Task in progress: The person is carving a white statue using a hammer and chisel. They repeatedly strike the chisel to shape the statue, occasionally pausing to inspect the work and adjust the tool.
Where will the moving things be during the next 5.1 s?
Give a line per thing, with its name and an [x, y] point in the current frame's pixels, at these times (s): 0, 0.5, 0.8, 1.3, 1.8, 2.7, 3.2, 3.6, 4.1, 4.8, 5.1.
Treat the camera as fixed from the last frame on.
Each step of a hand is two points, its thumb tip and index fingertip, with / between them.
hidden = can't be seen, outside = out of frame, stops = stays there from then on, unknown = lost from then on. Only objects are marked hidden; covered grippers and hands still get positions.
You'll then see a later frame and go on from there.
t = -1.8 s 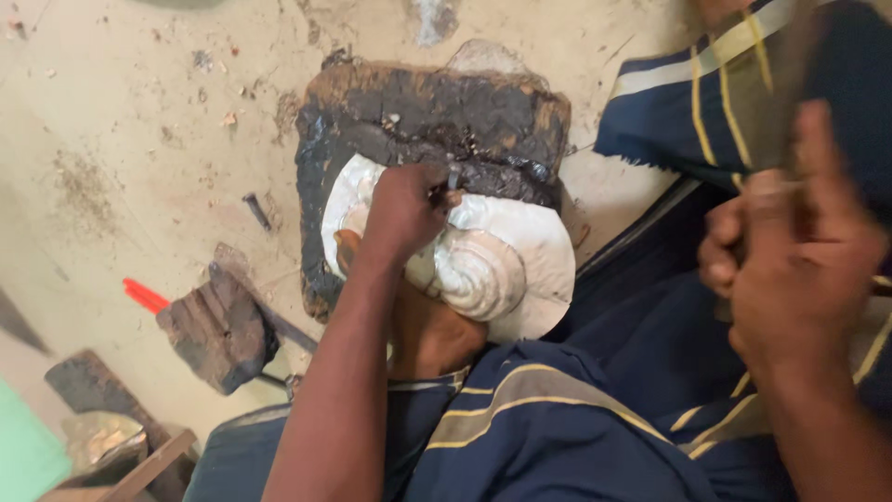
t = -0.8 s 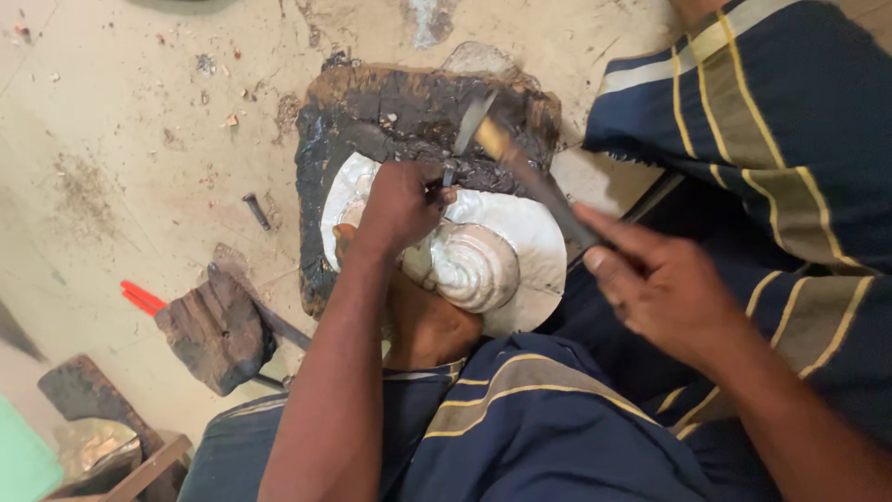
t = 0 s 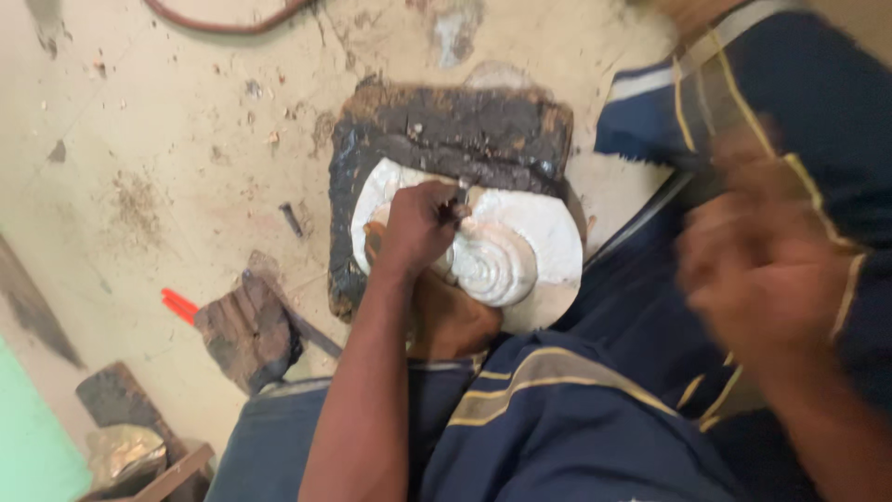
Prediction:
white embossed metal statue face: [470, 247] [470, 247] [470, 247] [470, 247] [470, 247] [470, 247] [470, 221] [429, 324] hidden hidden hidden
wooden-handled hammer: [725, 125] [645, 135] [565, 193] [548, 218] [546, 224] [584, 106] [600, 109] stops
short steel chisel: [459, 197] [411, 185] [443, 191] [437, 214] [444, 211] [248, 278] [198, 380] [269, 358] [296, 451] outside outside
left hand: [457, 207]/[450, 201] [419, 185]/[419, 183] [452, 203]/[452, 192] [446, 212]/[448, 195] [449, 223]/[452, 206] [249, 280]/[246, 267] [177, 377]/[158, 338] [262, 309]/[251, 260] [321, 445]/[318, 353] outside outside
right hand: [639, 250]/[643, 200] [658, 267]/[696, 173] [592, 252]/[594, 188] [590, 280]/[581, 223] [593, 311]/[594, 258] [594, 160]/[584, 113] [532, 178]/[563, 155] [526, 191]/[537, 186] [448, 330]/[452, 76] [751, 284]/[712, 227] [704, 283]/[673, 247]

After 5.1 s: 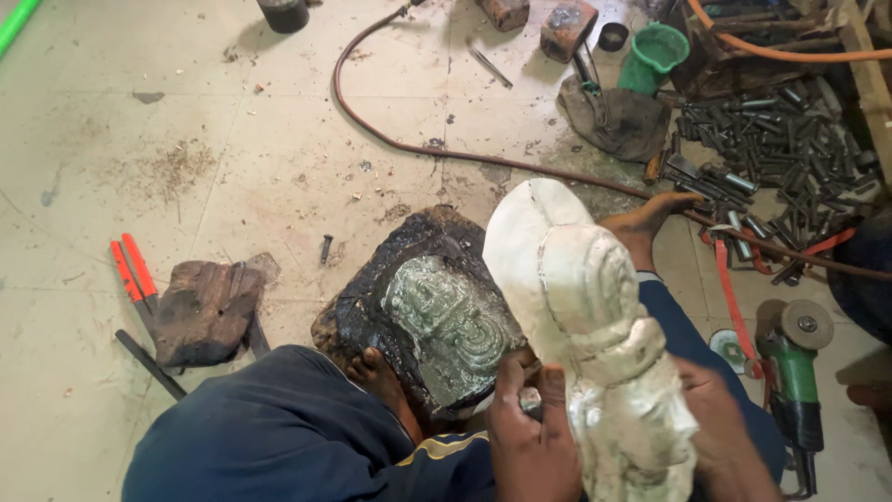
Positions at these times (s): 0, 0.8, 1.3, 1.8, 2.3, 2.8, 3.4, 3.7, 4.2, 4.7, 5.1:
white embossed metal statue face: [602, 349] [601, 353] [622, 344] [626, 350] [616, 335] [431, 208] [460, 326] [469, 321] [475, 327] [456, 326] [454, 332]
wooden-handled hammer: [562, 330] [562, 330] [562, 330] [562, 330] [562, 330] [562, 330] [562, 330] [562, 330] [562, 330] [562, 330] [541, 325]
short steel chisel: [530, 400] [481, 365] [473, 384] [495, 402] [494, 365] hidden hidden hidden hidden [391, 298] [374, 292]
left hand: [552, 358]/[547, 359] [510, 343]/[507, 335] [505, 351]/[508, 360] [529, 362]/[528, 356] [501, 353]/[501, 328] [458, 185]/[454, 204] [492, 304]/[493, 306] [473, 275]/[482, 272] [439, 324]/[427, 304] [404, 306]/[398, 301] [386, 283]/[374, 280]
right hand: [646, 379]/[632, 363] [699, 432]/[713, 426] [709, 437]/[723, 423] [684, 437]/[681, 412] [619, 429]/[620, 397] [624, 329]/[654, 294] [506, 388]/[513, 349] [500, 387]/[514, 340] [495, 391]/[512, 337] [458, 386]/[479, 336] [530, 340]/[540, 332]

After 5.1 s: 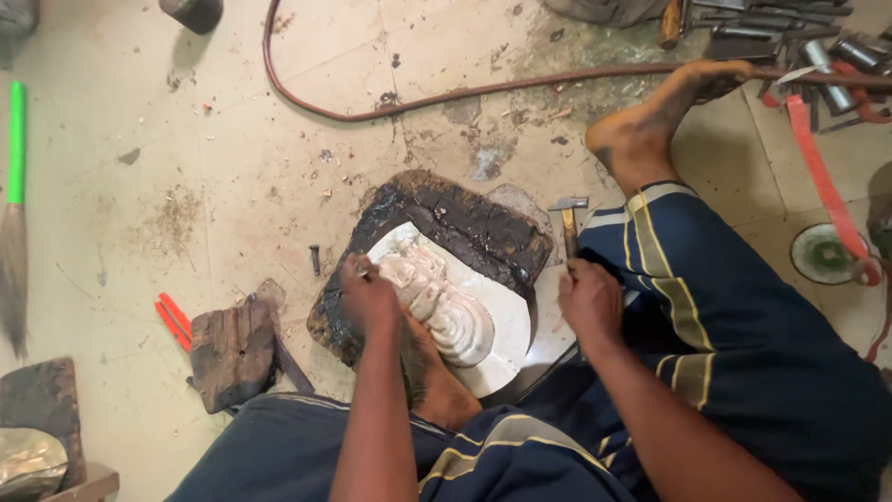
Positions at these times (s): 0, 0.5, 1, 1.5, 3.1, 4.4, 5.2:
wooden-handled hammer: [571, 254] [578, 252] [540, 283] [550, 293] [537, 306] [602, 246] [567, 273]
short steel chisel: [365, 273] [434, 254] [453, 279] [456, 276] [469, 274] [469, 252] [475, 272]
left hand: [373, 261]/[364, 258] [443, 268]/[443, 247] [462, 288]/[465, 278] [466, 282]/[466, 268] [479, 286]/[471, 280] [483, 268]/[473, 266] [490, 284]/[477, 277]
right hand: [553, 283]/[565, 269] [566, 294]/[588, 265] [564, 333]/[565, 290] [583, 327]/[586, 294] [610, 323]/[608, 319] [609, 305]/[606, 290] [641, 330]/[645, 328]

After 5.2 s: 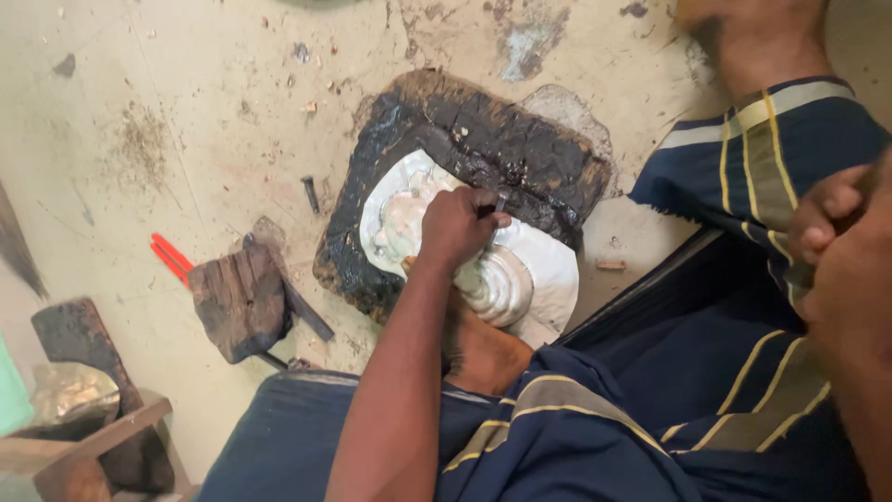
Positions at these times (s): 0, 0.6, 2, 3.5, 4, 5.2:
wooden-handled hammer: [603, 205] [572, 226] hidden [583, 200] [650, 185] [795, 135]
short steel chisel: [486, 209] [489, 209] [473, 222] [451, 229] [443, 239] [455, 230]
left hand: [505, 224]/[489, 215] [505, 222]/[490, 210] [480, 234]/[484, 224] [460, 230]/[455, 216] [459, 241]/[459, 229] [468, 233]/[467, 220]
right hand: [695, 263]/[699, 258] [644, 277]/[636, 266] [624, 312]/[620, 272] [634, 299]/[628, 229] [651, 318]/[643, 273] [727, 340]/[737, 289]

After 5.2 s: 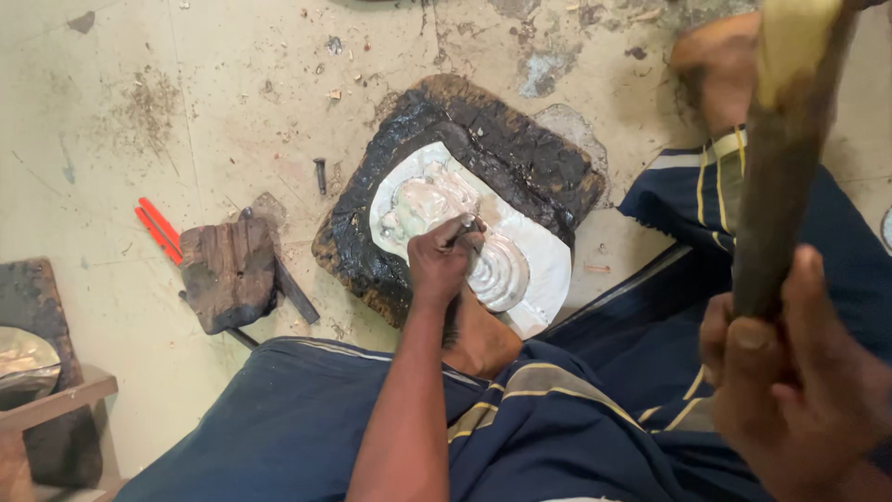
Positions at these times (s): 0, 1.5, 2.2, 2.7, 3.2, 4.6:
wooden-handled hammer: [780, 160] [583, 235] [546, 182] [519, 139] [629, 179] [403, 219]
short steel chisel: [463, 227] [489, 200] [332, 242] [376, 260] [385, 173] [455, 190]
black pitch-covered block with mould: [459, 206] [459, 206] [430, 210] [449, 203] [510, 153] [529, 139]
left hand: [474, 232]/[475, 220] [503, 202]/[493, 194] [330, 234]/[331, 233] [377, 265]/[367, 264] [386, 176]/[381, 161] [465, 189]/[467, 181]
right hand: [711, 324]/[725, 277] [613, 274]/[604, 242] [579, 216]/[581, 196] [554, 179]/[573, 166] [632, 214]/[660, 201] [493, 259]/[486, 196]

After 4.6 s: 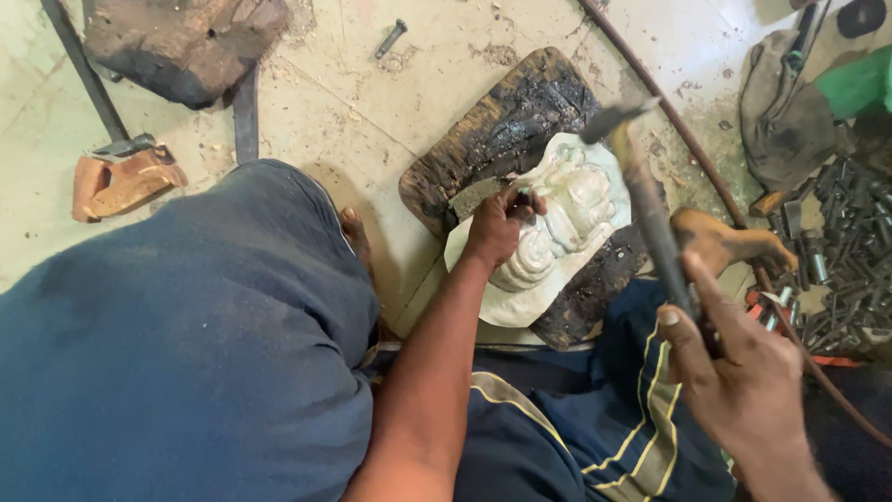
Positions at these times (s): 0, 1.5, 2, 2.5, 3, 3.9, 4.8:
white embossed metal statue face: [546, 230] [546, 230] [564, 250] [695, 200] [634, 243] [569, 228] [553, 228]
wooden-handled hammer: [655, 230] [633, 329] [633, 350] [633, 350] [633, 350] [633, 350] [600, 322]
short steel chisel: [520, 199] hidden hidden [565, 108] [499, 190] [505, 255] [515, 190]
left hand: [529, 207]/[541, 203] [421, 223]/[407, 225] [459, 245]/[453, 233] [587, 147]/[584, 107] [519, 215]/[511, 167] [523, 273]/[521, 216] [517, 278]/[510, 217]
right hand: [662, 313]/[690, 261] [549, 326]/[576, 304] [550, 317]/[564, 307] [718, 238]/[729, 215] [635, 296]/[657, 268] [527, 274]/[582, 228] [562, 333]/[590, 316]

